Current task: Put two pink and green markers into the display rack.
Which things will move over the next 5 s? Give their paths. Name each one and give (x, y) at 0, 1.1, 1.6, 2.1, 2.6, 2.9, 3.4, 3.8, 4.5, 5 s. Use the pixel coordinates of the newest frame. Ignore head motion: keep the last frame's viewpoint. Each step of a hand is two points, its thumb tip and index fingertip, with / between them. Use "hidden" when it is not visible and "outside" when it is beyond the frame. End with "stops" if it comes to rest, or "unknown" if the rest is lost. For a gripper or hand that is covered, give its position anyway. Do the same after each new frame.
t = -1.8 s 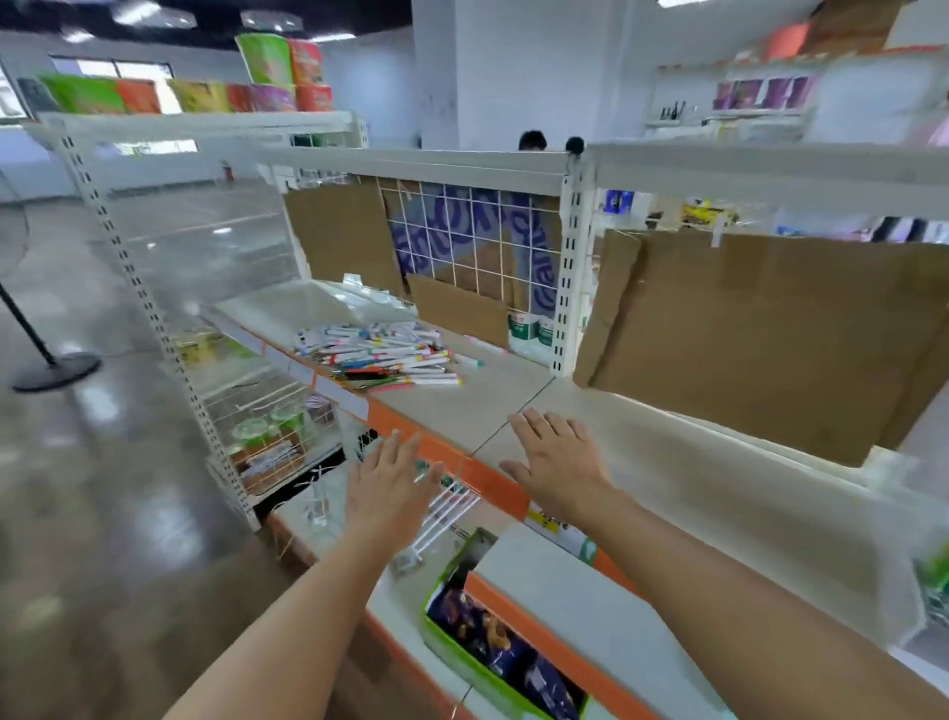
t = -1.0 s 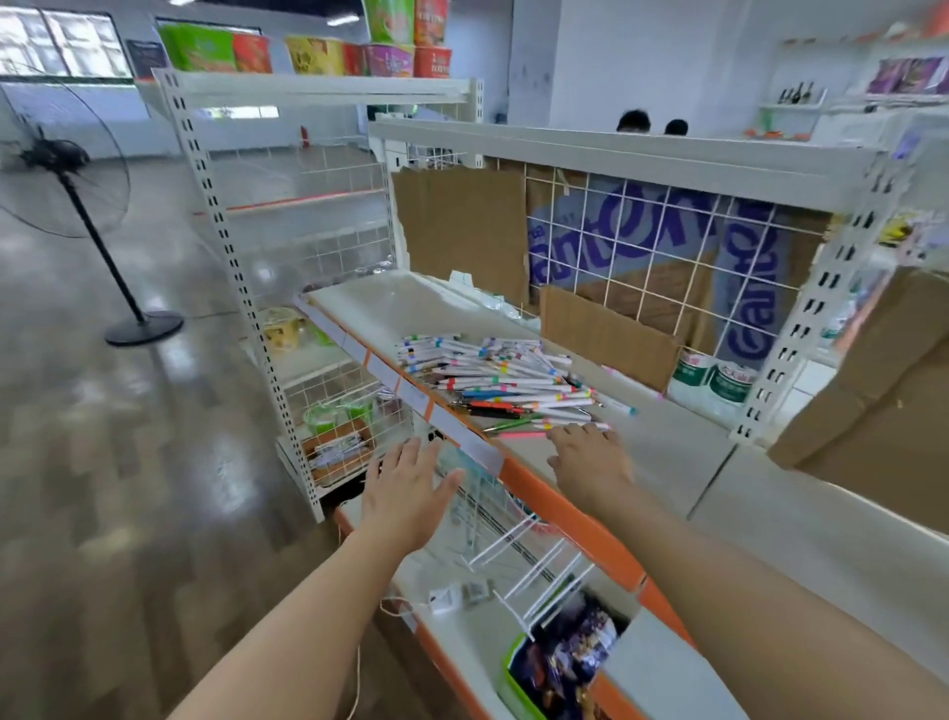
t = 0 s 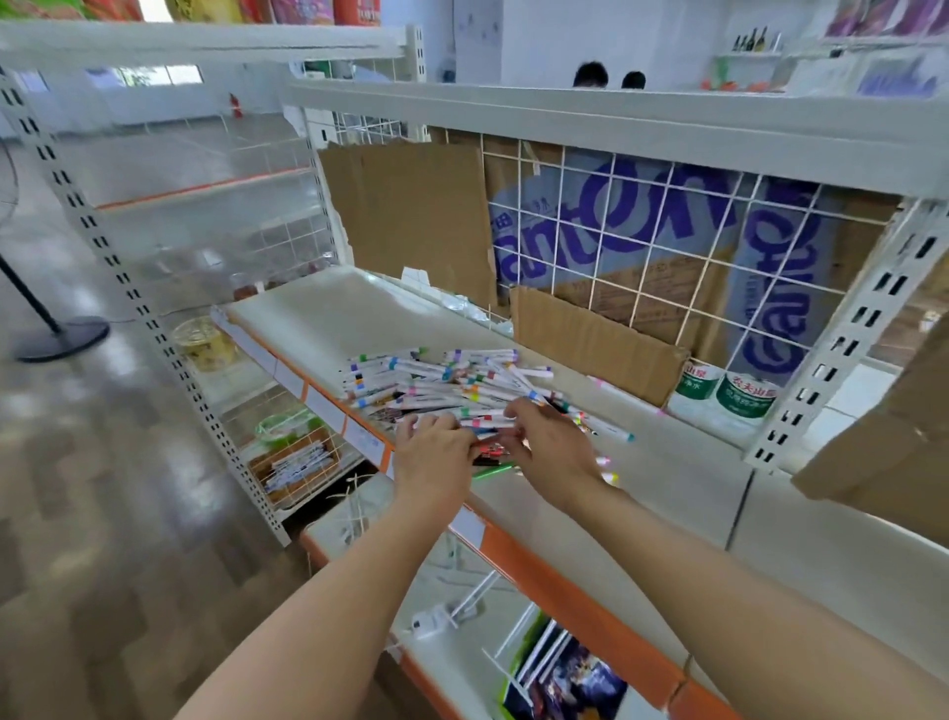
slim pink pen: hidden (484, 409) (691, 494) outside hidden hidden hidden outside hidden hidden
slim green pen: (495, 471) (580, 450) (903, 603) hidden hidden hidden hidden outside hidden hidden
left hand: (475, 433)/(471, 432) (474, 419)/(476, 421) (668, 502)/(665, 505) outside outside outside outside outside unknown
right hand: (504, 430)/(506, 416) (577, 445)/(574, 436) (890, 606)/(878, 629) outside unknown

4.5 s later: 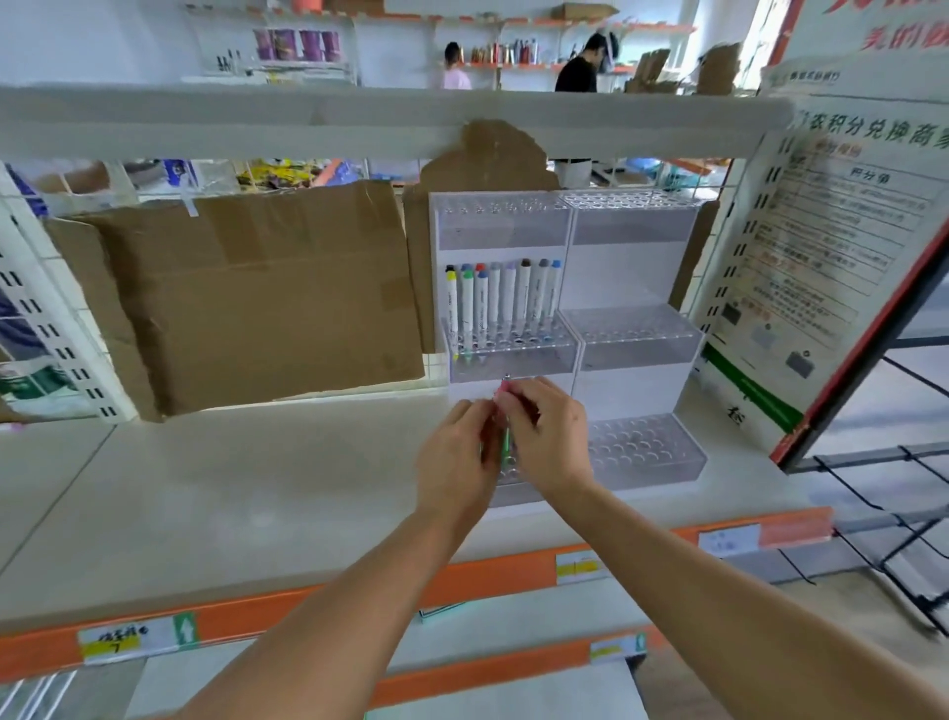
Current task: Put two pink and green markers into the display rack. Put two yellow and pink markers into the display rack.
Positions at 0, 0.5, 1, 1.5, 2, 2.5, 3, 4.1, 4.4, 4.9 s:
slim pink pen: (503, 395) (531, 432) (519, 435) (527, 431) stops
white marker with yellow cap: outside outside outside outside outside outside outside (12, 481) (178, 432) (406, 325)
white marker with light pink cap: outside outside outside outside outside outside outside (44, 469) (199, 443) (525, 316)
left hand: (500, 416)/(502, 416) (441, 412)/(430, 392) (421, 422)/(408, 398) (323, 479)/(292, 450) outside outside outside outside (128, 463)/(140, 455) (399, 357)/(397, 365)
right hand: (506, 391)/(497, 398) (534, 405)/(534, 418) (527, 423)/(528, 435) (408, 437)/(410, 418) (75, 555)/(86, 488) outside outside (74, 441)/(90, 439) (253, 422)/(249, 424) (547, 314)/(547, 324)

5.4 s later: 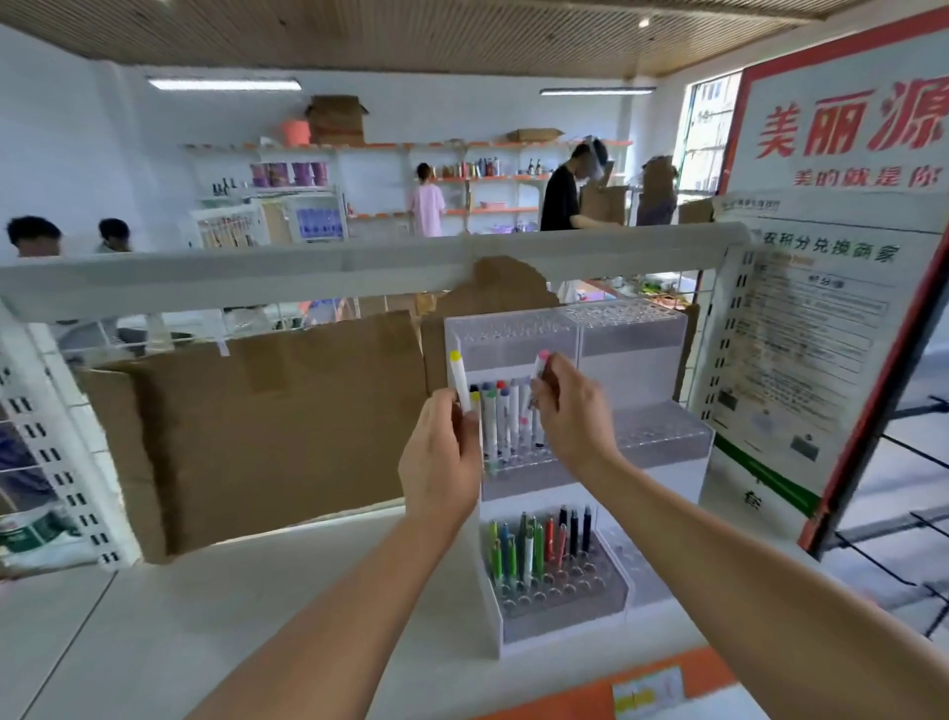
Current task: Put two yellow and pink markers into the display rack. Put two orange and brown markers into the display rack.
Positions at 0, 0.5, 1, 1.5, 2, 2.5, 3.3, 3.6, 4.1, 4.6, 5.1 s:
white marker with yellow cap: (461, 383) (468, 379) (468, 377) (480, 373) (556, 371) (540, 400) (540, 407) stops
white marker with light pink cap: (534, 386) (522, 418) stops
left hand: (464, 410)/(462, 412) (475, 404)/(473, 405) (477, 402)/(473, 400) (490, 398)/(484, 395) (484, 392)/(474, 384) (457, 417)/(442, 408) (422, 466)/(391, 460) (311, 595)/(273, 574) outside outside outside
right hand: (538, 374)/(536, 386) (523, 412)/(527, 419) (525, 412)/(523, 415) (526, 385)/(542, 398) (564, 344)/(567, 364) (539, 371)/(547, 393) (509, 413)/(516, 398) (379, 550)/(371, 492) outside outside outside

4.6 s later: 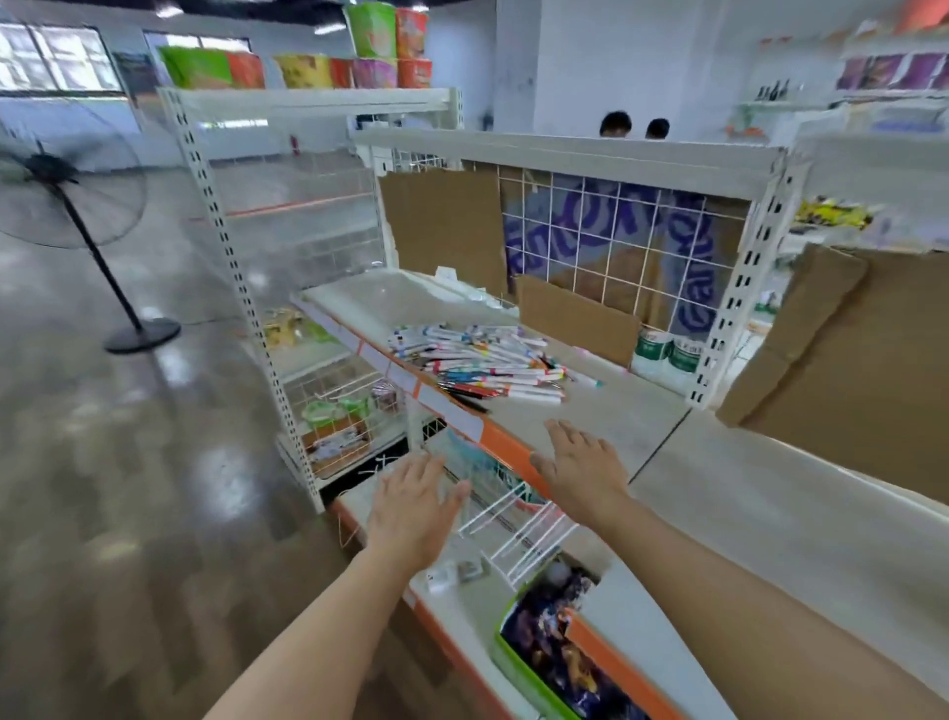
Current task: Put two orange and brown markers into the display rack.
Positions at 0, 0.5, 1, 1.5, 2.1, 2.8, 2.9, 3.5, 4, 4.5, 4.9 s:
white marker with orange cap: hidden hidden hidden hidden (530, 329) (696, 389) (748, 417) outside outside outside outside
white marker with brown cap: hidden hidden hidden hidden (574, 356) (872, 493) outside outside outside outside outside
left hand: (462, 477)/(440, 448) (471, 399)/(455, 383) (492, 368)/(482, 354) (520, 359)/(525, 359) (528, 345)/(527, 347) (682, 398)/(683, 404) (736, 428)/(731, 440) outside outside outside outside
right hand: (531, 446)/(545, 414) (531, 391)/(539, 381) (529, 390)/(534, 383) (518, 359)/(526, 360) (579, 341)/(580, 344) (872, 487)/(875, 482) outside outside unknown

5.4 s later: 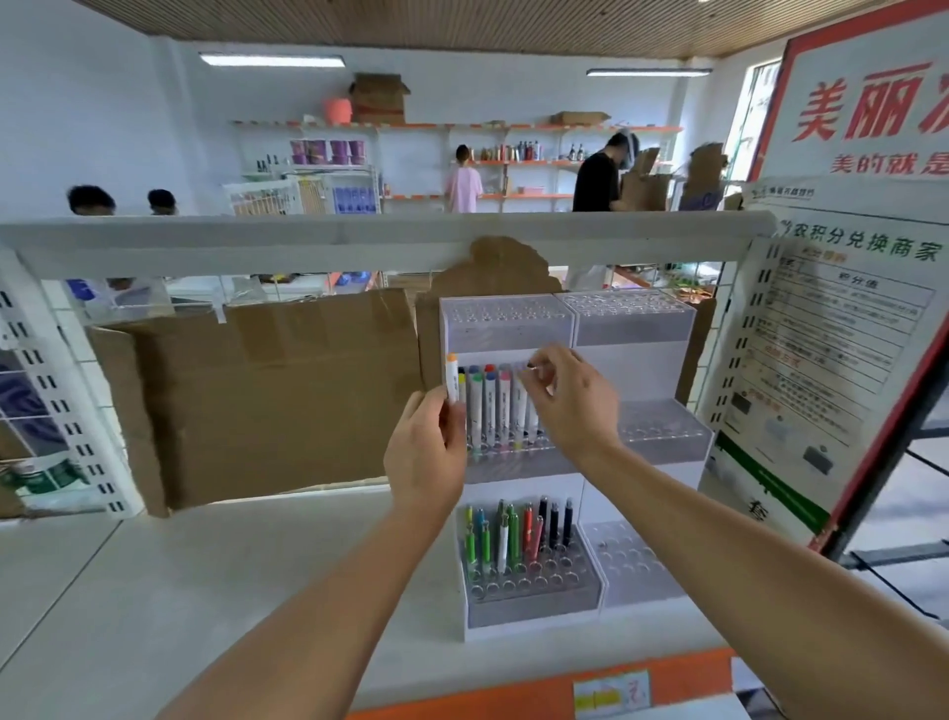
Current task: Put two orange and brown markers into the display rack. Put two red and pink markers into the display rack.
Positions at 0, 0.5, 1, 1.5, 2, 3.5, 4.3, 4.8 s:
white marker with orange cap: (452, 382) (566, 352) (554, 381) (547, 407) stops
left hand: (454, 398)/(454, 396) (431, 392)/(434, 385) (429, 401)/(431, 396) (428, 415)/(432, 408) (413, 435)/(412, 434) outside outside outside
right hand: (515, 363)/(531, 369) (578, 312)/(580, 331) (559, 341)/(561, 360) (554, 376)/(557, 395) (541, 380)/(558, 370) outside outside outside

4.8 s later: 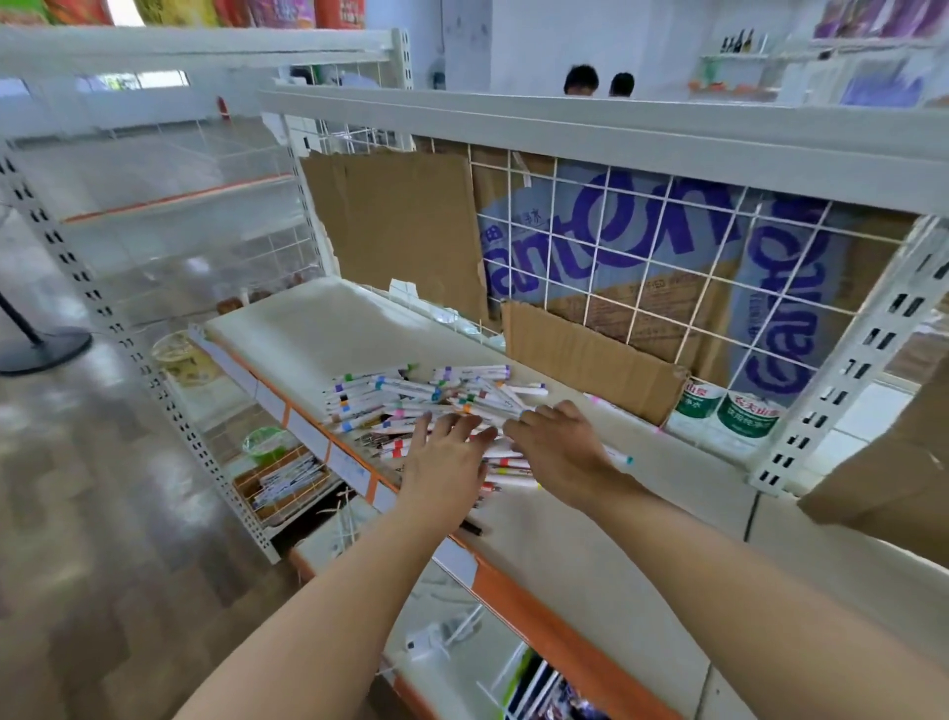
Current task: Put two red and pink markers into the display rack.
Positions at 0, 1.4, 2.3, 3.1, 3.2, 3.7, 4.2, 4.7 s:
left hand: (487, 451)/(494, 421) (715, 497)/(711, 492) unknown
right hand: (525, 448)/(512, 439) outside unknown

